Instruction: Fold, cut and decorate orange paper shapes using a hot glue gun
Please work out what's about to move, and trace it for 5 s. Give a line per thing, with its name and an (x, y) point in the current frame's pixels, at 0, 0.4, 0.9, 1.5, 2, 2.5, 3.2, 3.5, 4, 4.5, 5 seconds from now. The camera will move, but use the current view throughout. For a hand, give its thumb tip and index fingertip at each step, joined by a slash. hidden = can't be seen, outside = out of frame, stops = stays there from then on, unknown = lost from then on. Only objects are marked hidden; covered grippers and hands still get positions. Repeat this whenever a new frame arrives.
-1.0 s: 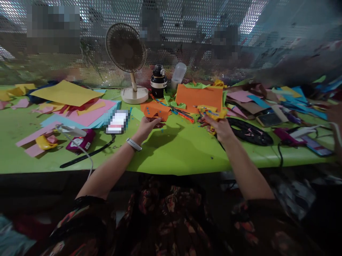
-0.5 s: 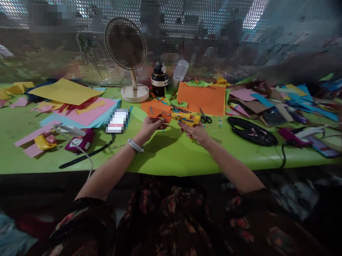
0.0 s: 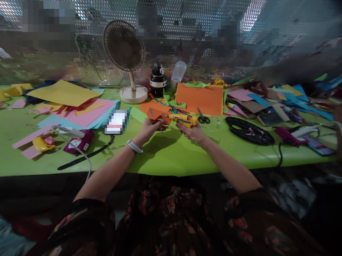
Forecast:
yellow hot glue gun: (186, 121) (187, 121) (188, 121) (187, 122) (188, 122) (186, 124) (235, 129) (233, 128) (233, 128) (232, 132) (232, 132)
orange paper shape with blue decorations: (158, 114) (158, 114) (158, 115) (158, 115) (158, 115) (159, 115) (156, 112) (155, 111) (155, 112) (152, 110) (152, 109)
left hand: (167, 121)/(165, 120) (167, 121)/(165, 120) (167, 121)/(166, 121) (168, 122)/(166, 121) (168, 122)/(166, 120) (168, 122)/(166, 122) (164, 118)/(161, 118) (163, 118)/(161, 117) (163, 118)/(161, 118) (160, 115)/(159, 116) (159, 115)/(158, 116)
right hand: (176, 126)/(175, 122) (175, 125)/(176, 123) (175, 126)/(176, 123) (175, 126)/(175, 122) (175, 126)/(175, 123) (178, 130)/(181, 130) (227, 131)/(242, 122) (226, 130)/(236, 124) (227, 130)/(234, 127) (208, 127)/(210, 117) (161, 138)/(162, 126)

